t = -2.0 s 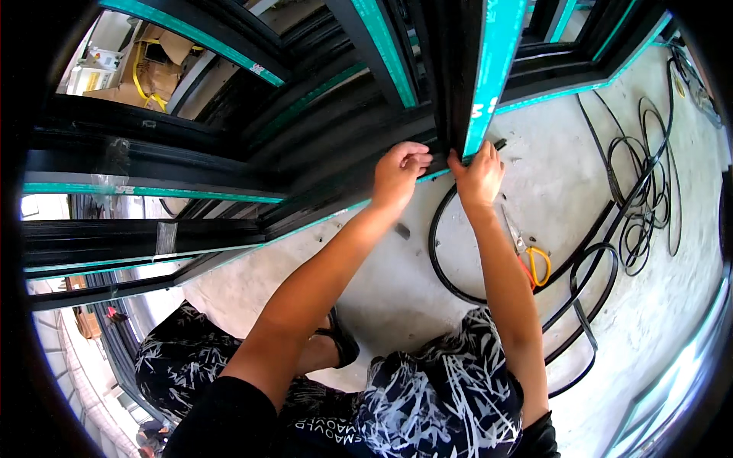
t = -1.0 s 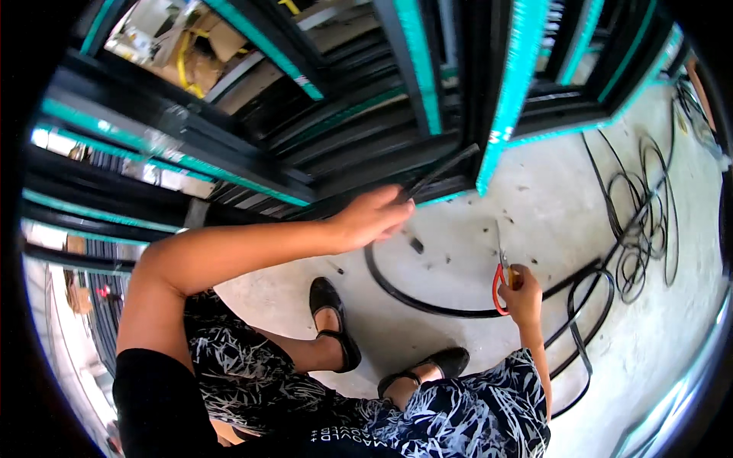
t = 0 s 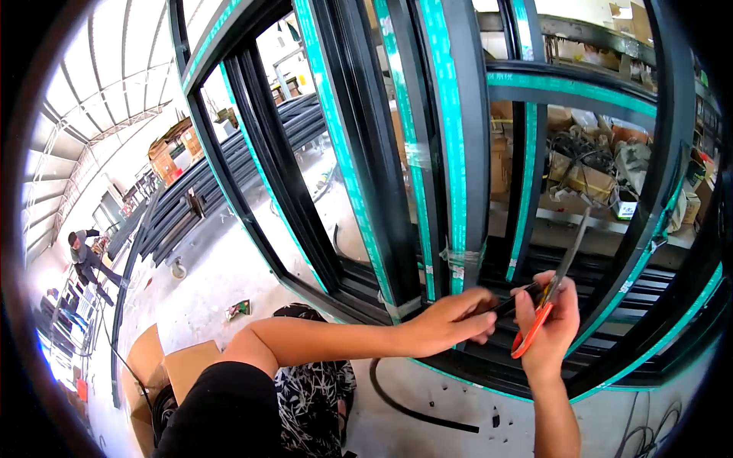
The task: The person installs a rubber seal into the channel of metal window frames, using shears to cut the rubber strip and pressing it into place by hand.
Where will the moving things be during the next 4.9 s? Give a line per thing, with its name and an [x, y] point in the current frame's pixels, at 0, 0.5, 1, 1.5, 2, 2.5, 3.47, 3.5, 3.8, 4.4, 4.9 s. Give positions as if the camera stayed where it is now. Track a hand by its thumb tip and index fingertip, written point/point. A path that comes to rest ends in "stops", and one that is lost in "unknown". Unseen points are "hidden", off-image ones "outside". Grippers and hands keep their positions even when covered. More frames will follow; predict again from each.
shears with red and yellow handles: [551, 292] [485, 335] [437, 335] [433, 339] [436, 342] [492, 417] [484, 421] stops
black rubber seal strip: [380, 389] [395, 365] [382, 391] [405, 359] [408, 362] [395, 358] [405, 389] [404, 389] [385, 368] [391, 370] [350, 338]
left hand: [494, 316]/[496, 316] [410, 321]/[414, 318] [402, 303]/[409, 297] [411, 302]/[418, 292] [415, 307]/[422, 295] [377, 291]/[387, 292] [402, 272]/[417, 266] [403, 270]/[417, 263] [401, 279]/[409, 270] [409, 282]/[415, 274] [404, 248]/[410, 239]
right hand: [518, 294]/[537, 279] [457, 344]/[473, 322] [417, 353]/[441, 321] [406, 360]/[432, 326] [409, 359]/[437, 334] [431, 398]/[437, 378] [411, 325]/[414, 332] [412, 320]/[414, 327] [406, 306]/[404, 312] [410, 308]/[408, 312] [414, 269]/[430, 246]

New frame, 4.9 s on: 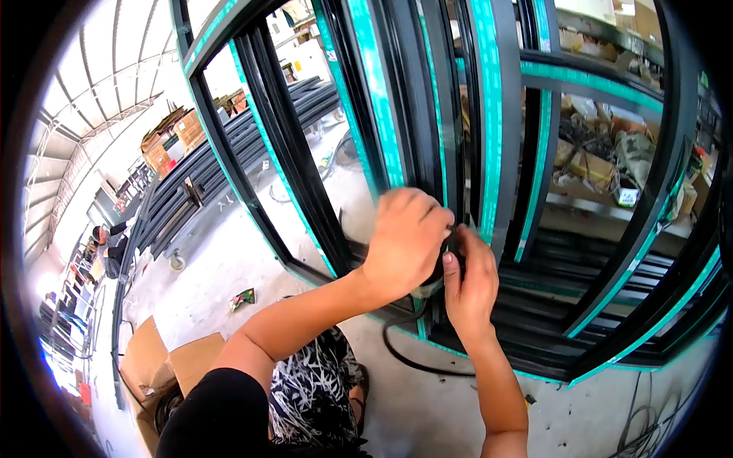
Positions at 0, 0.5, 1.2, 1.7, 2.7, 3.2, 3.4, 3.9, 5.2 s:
black rubber seal strip: [395, 323] [434, 195] [441, 123] [436, 132] [427, 141] [424, 142] [424, 148] [428, 147] [423, 168]
left hand: [441, 231]/[448, 222] [376, 25]/outside outside outside outside outside outside outside [387, 14]/[350, 33]
right hand: [449, 252]/[463, 229] [450, 99]/[430, 121] [423, 28]/[415, 55] [420, 25]/[414, 52] [410, 19]/[415, 45] [409, 18]/[412, 43] [407, 38]/[415, 44] [428, 108]/[432, 105] [427, 181]/[433, 171]

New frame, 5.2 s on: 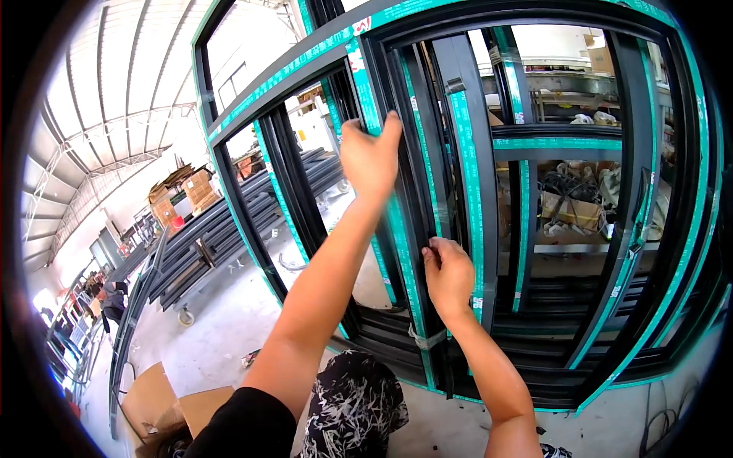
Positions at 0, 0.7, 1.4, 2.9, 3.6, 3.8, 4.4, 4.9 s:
black rubber seal strip: [426, 240] [425, 246] [427, 253] [435, 295] [437, 306] [435, 306] [436, 306] [434, 312]
left hand: [394, 115]/[364, 128] [408, 170]/[371, 156] [419, 206]/[380, 185] [430, 275]/[393, 248] [431, 284]/[401, 257] [428, 285]/[398, 256] [431, 301]/[408, 281] [428, 304]/[407, 293]
right hand: [430, 250]/[434, 242] [430, 250]/[434, 244] [432, 256]/[437, 252] [438, 297]/[441, 292] [440, 317]/[443, 310] [438, 314]/[441, 312] [439, 312]/[440, 309] [440, 319]/[440, 310]

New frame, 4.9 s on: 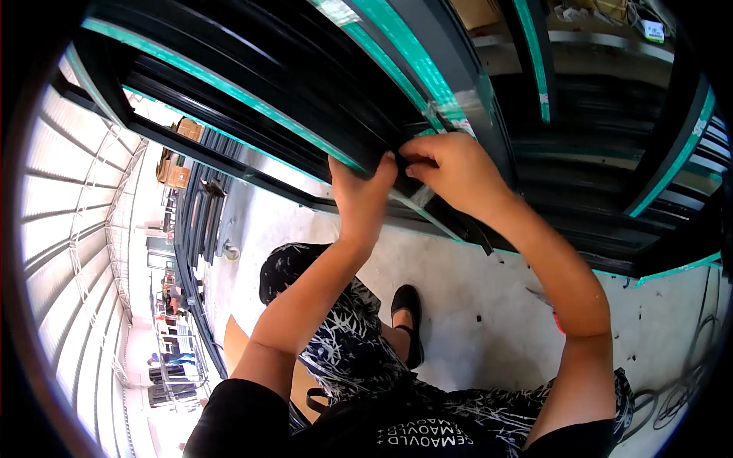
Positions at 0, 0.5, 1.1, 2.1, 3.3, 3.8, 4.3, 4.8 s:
shears with red and yellow handles: [552, 311] [552, 311] [552, 311] [558, 300] [509, 293] [507, 303] [529, 309] [527, 308]
black rubber seal strip: [401, 160] [405, 165] [431, 186] [436, 191] [466, 216] stops
left hand: [385, 152]/[355, 144] [390, 152]/[362, 147] [461, 241]/[466, 239] [466, 235]/[467, 236] [519, 258]/[521, 247] [510, 268]/[517, 257] stops
right hand: [412, 170]/[408, 155] [486, 238]/[488, 229] [476, 249]/[476, 243] [571, 316]/[572, 297] [499, 297]/[500, 292] [493, 304]/[490, 311] [506, 322]/[534, 307] [501, 320]/[530, 304]

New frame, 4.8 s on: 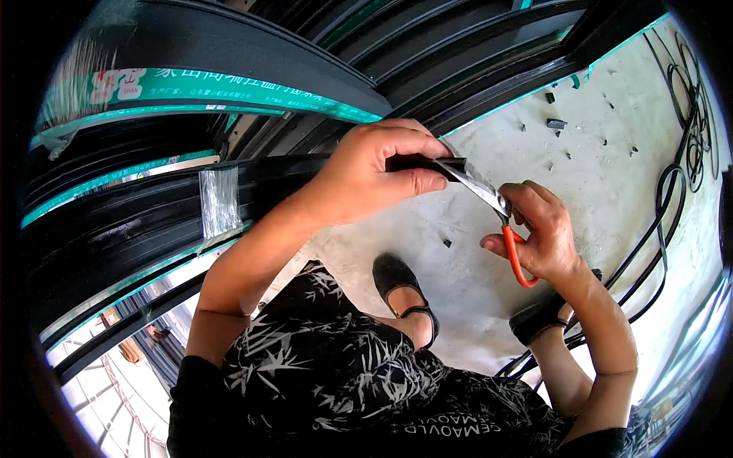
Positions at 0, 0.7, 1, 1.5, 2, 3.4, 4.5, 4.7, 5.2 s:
shears with red and yellow handles: [504, 210] [519, 197] [520, 191] stops
black rubber seal strip: [315, 172] [308, 175] [278, 172] [245, 190] [218, 193] [226, 199] [237, 212] [236, 226] [232, 226]
left hand: [436, 186]/[443, 163] [400, 175]/[394, 169] [345, 186]/[342, 186] [335, 197]/[340, 195] [296, 178]/[309, 169] [309, 180]/[307, 183] [317, 196]/[316, 189] [313, 202]/[311, 194] [316, 196]/[314, 190]
right hand: [482, 246]/[501, 198] [528, 228]/[534, 213] [408, 202]/[414, 210] [341, 181]/[336, 190] [325, 183]/[315, 183] [327, 190]/[316, 195] [323, 185]/[311, 190] [323, 186]/[312, 192] [317, 183]/[306, 190]

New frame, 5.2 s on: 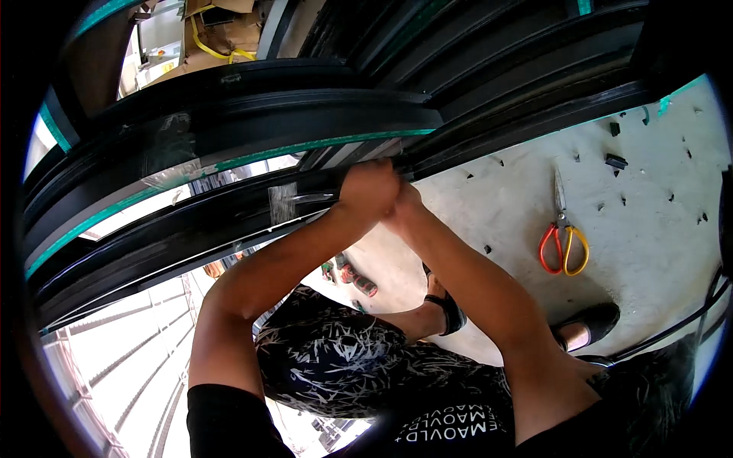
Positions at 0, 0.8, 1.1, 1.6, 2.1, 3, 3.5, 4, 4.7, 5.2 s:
black rubber seal strip: [312, 198] [311, 204] [305, 203] [287, 199] [289, 198] [293, 193] [280, 189] [285, 186] [291, 180] [286, 179]
left hand: [381, 185]/[380, 179] [374, 189]/[372, 184] [364, 195]/[365, 187] [349, 187]/[347, 183] [353, 189]/[351, 183] [356, 193]/[354, 186] [339, 187]/[339, 186] [348, 193]/[347, 186] [343, 197]/[341, 181] [339, 199]/[339, 183]
right hand: [390, 169]/[380, 174] [384, 177]/[376, 179] [380, 181]/[369, 175] [380, 174]/[371, 176] [366, 186]/[356, 181] [371, 197]/[368, 172] [373, 194]/[369, 171] [365, 195]/[363, 175] [363, 194]/[358, 172] [357, 199]/[351, 175]

